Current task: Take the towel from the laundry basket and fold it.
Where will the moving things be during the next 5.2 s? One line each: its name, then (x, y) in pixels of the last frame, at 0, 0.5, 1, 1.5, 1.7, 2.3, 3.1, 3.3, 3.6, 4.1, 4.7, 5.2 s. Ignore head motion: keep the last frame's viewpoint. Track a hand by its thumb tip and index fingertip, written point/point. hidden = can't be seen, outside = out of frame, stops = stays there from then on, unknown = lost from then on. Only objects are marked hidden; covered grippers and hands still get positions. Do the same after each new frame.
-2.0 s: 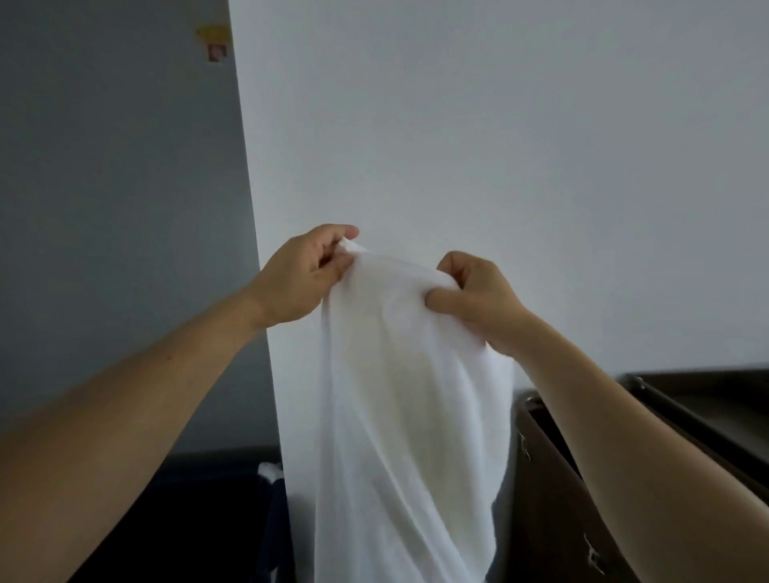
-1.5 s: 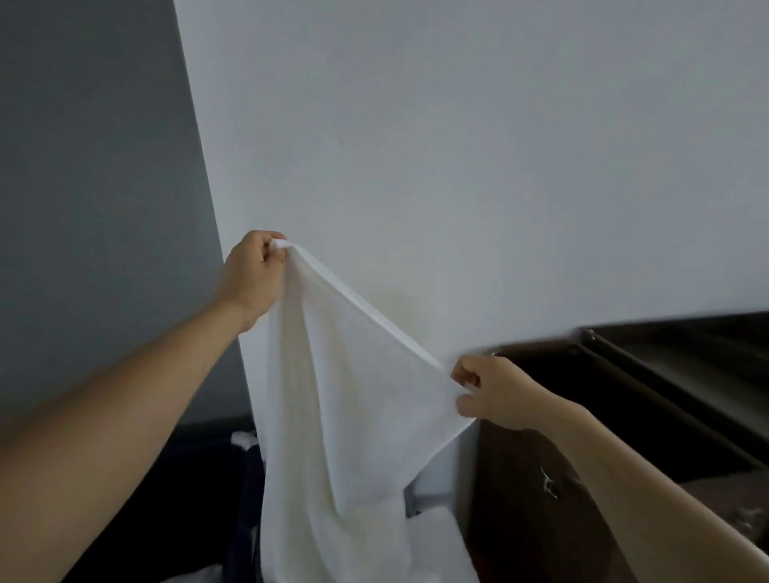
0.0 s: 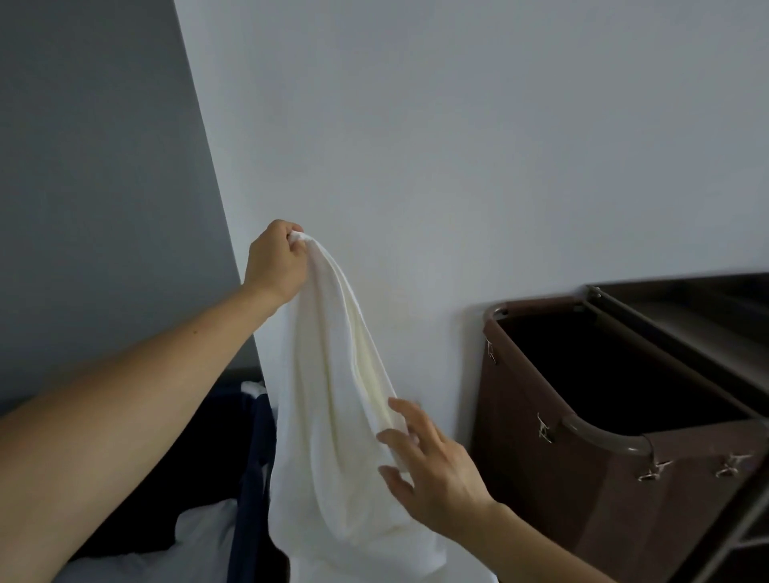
white towel: (339, 439) (339, 430) (342, 419) (341, 331) (327, 329) (334, 340) (370, 263) (365, 197) (358, 282) outside outside (396, 559)
left hand: (292, 234)/(296, 228) (282, 241)/(284, 249) (286, 241)/(291, 238) (169, 141)/(164, 138) (150, 135)/(147, 132) (149, 128)/(145, 127) (172, 40)/(177, 40) outside (85, 111)/(87, 101) outside/(137, 582) (271, 473)/(273, 468) (313, 503)/(312, 509)
right hand: (376, 472)/(376, 438) (408, 458)/(406, 442) (413, 439)/(422, 427) (472, 159)/(486, 157) (459, 145)/(471, 112) (509, 104)/(517, 104) (502, 43)/(508, 37) outside (566, 104)/(578, 94) (588, 539)/(607, 562) (475, 448)/(482, 455) (458, 483)/(461, 486)

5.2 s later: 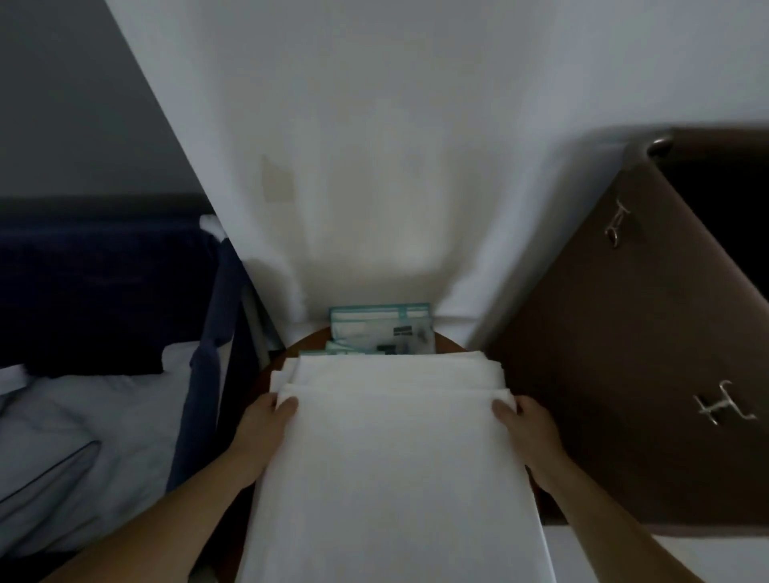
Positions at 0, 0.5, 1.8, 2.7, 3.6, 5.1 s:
white towel: (396, 483) (402, 461) (400, 487) (391, 413) (392, 470) (386, 455)
left hand: (293, 398)/(294, 401) (304, 356)/(298, 351) (281, 570)/(255, 578) (260, 384)/(261, 379) (258, 536)/(252, 549) (261, 436)/(235, 381)
right hand: (495, 402)/(498, 404) (498, 364)/(507, 365) (536, 570)/(545, 578) (516, 383)/(533, 366) (517, 495)/(530, 502) (294, 462)/(313, 394)

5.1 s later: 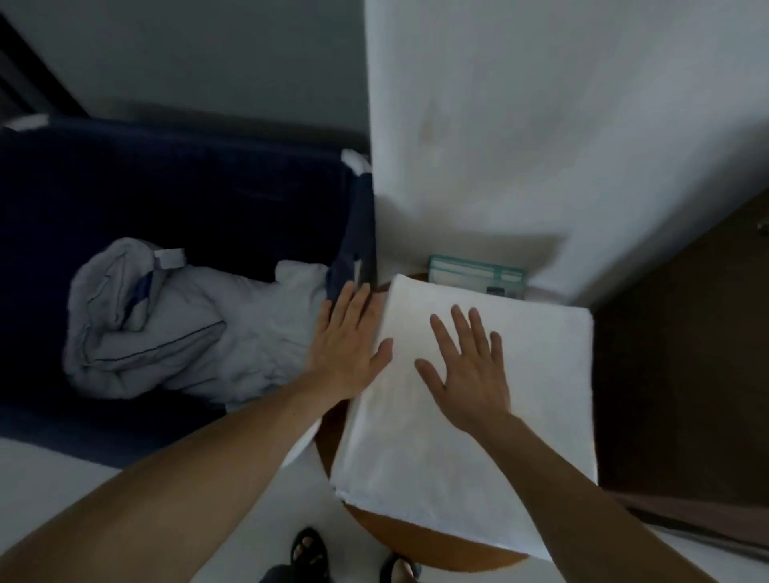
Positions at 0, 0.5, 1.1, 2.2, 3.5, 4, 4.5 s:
white towel: (297, 310) (297, 310) (297, 310) (252, 241) (504, 455) (541, 487) (556, 453)
left hand: (392, 333)/(376, 287) (201, 291)/(198, 269) (243, 315)/(244, 305) (258, 225)/(247, 186) (499, 428)/(452, 337) (659, 402)/(626, 343) (541, 366)/(529, 318)
right hand: (421, 355)/(436, 312) (240, 303)/(255, 266) (289, 334)/(302, 295) (272, 202)/(261, 166) (563, 396)/(583, 381) (637, 419)/(642, 344) outside

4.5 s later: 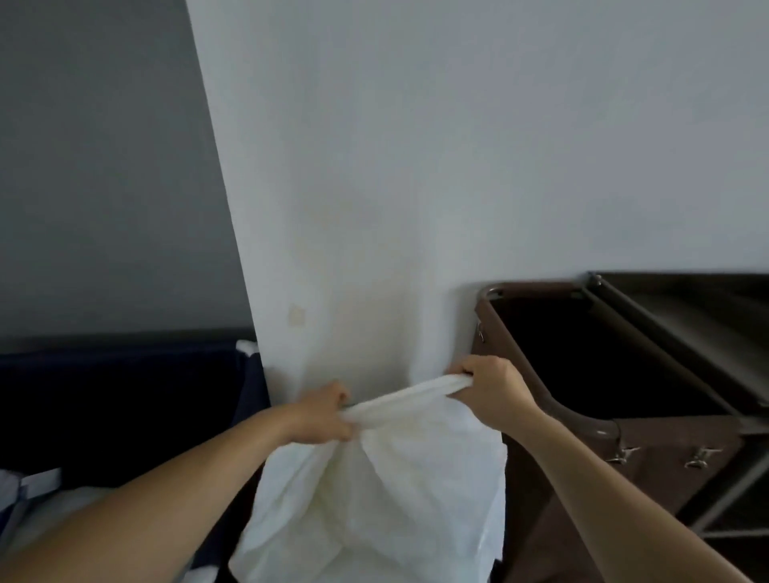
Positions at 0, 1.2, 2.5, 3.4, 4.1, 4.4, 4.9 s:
white towel: (384, 493) (378, 465) (387, 450) (331, 373) (334, 417) (324, 417) (318, 438)
left hand: (354, 430)/(349, 407) (376, 365)/(368, 378) (402, 302)/(380, 328) (211, 119)/(218, 154) (219, 215)/(223, 237) (200, 214)/(204, 235) (238, 213)/(236, 236)
right hand: (445, 390)/(445, 386) (401, 330)/(422, 353) (404, 326)/(401, 317) (422, 356)/(419, 366) (433, 400)/(437, 401) (436, 400)/(438, 401) (407, 456)/(401, 455)

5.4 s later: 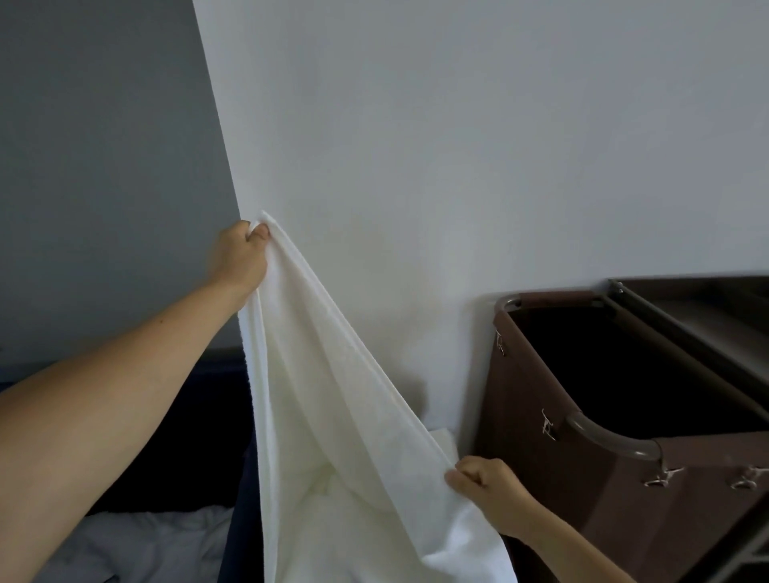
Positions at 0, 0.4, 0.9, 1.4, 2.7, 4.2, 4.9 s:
white towel: (348, 451) (355, 444) (382, 473) (375, 480) (391, 496) (323, 398) (303, 290)
left hand: (260, 227)/(254, 250) (247, 238)/(244, 260) (332, 294)/(314, 313) (393, 357)/(377, 372) (416, 360)/(412, 375) (242, 237)/(255, 247) (119, 109)/(109, 110)
right hand: (438, 475)/(471, 498) (475, 459)/(474, 462) (456, 389)/(467, 411) (418, 385)/(423, 394) (428, 367)/(423, 382) (432, 421)/(427, 396) (444, 77)/(453, 82)

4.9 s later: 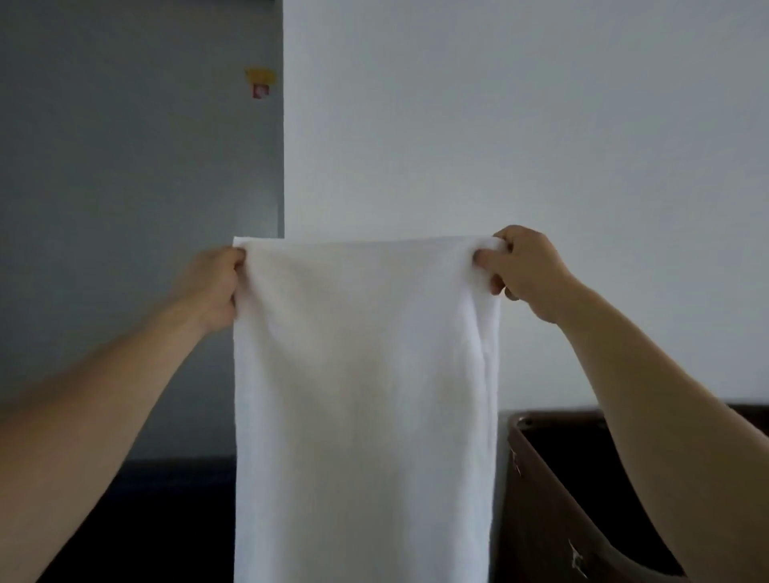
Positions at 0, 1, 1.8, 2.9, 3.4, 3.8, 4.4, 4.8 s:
white towel: (367, 406) (380, 409) (420, 414) outside outside outside outside outside
left hand: (243, 262)/(243, 265) (276, 246)/(272, 268) (312, 286)/(303, 294) outside outside outside outside outside
right hand: (480, 261)/(486, 264) (548, 249)/(546, 249) (517, 280)/(524, 290) (605, 554)/outside (549, 577)/outside outside (483, 582)/outside outside

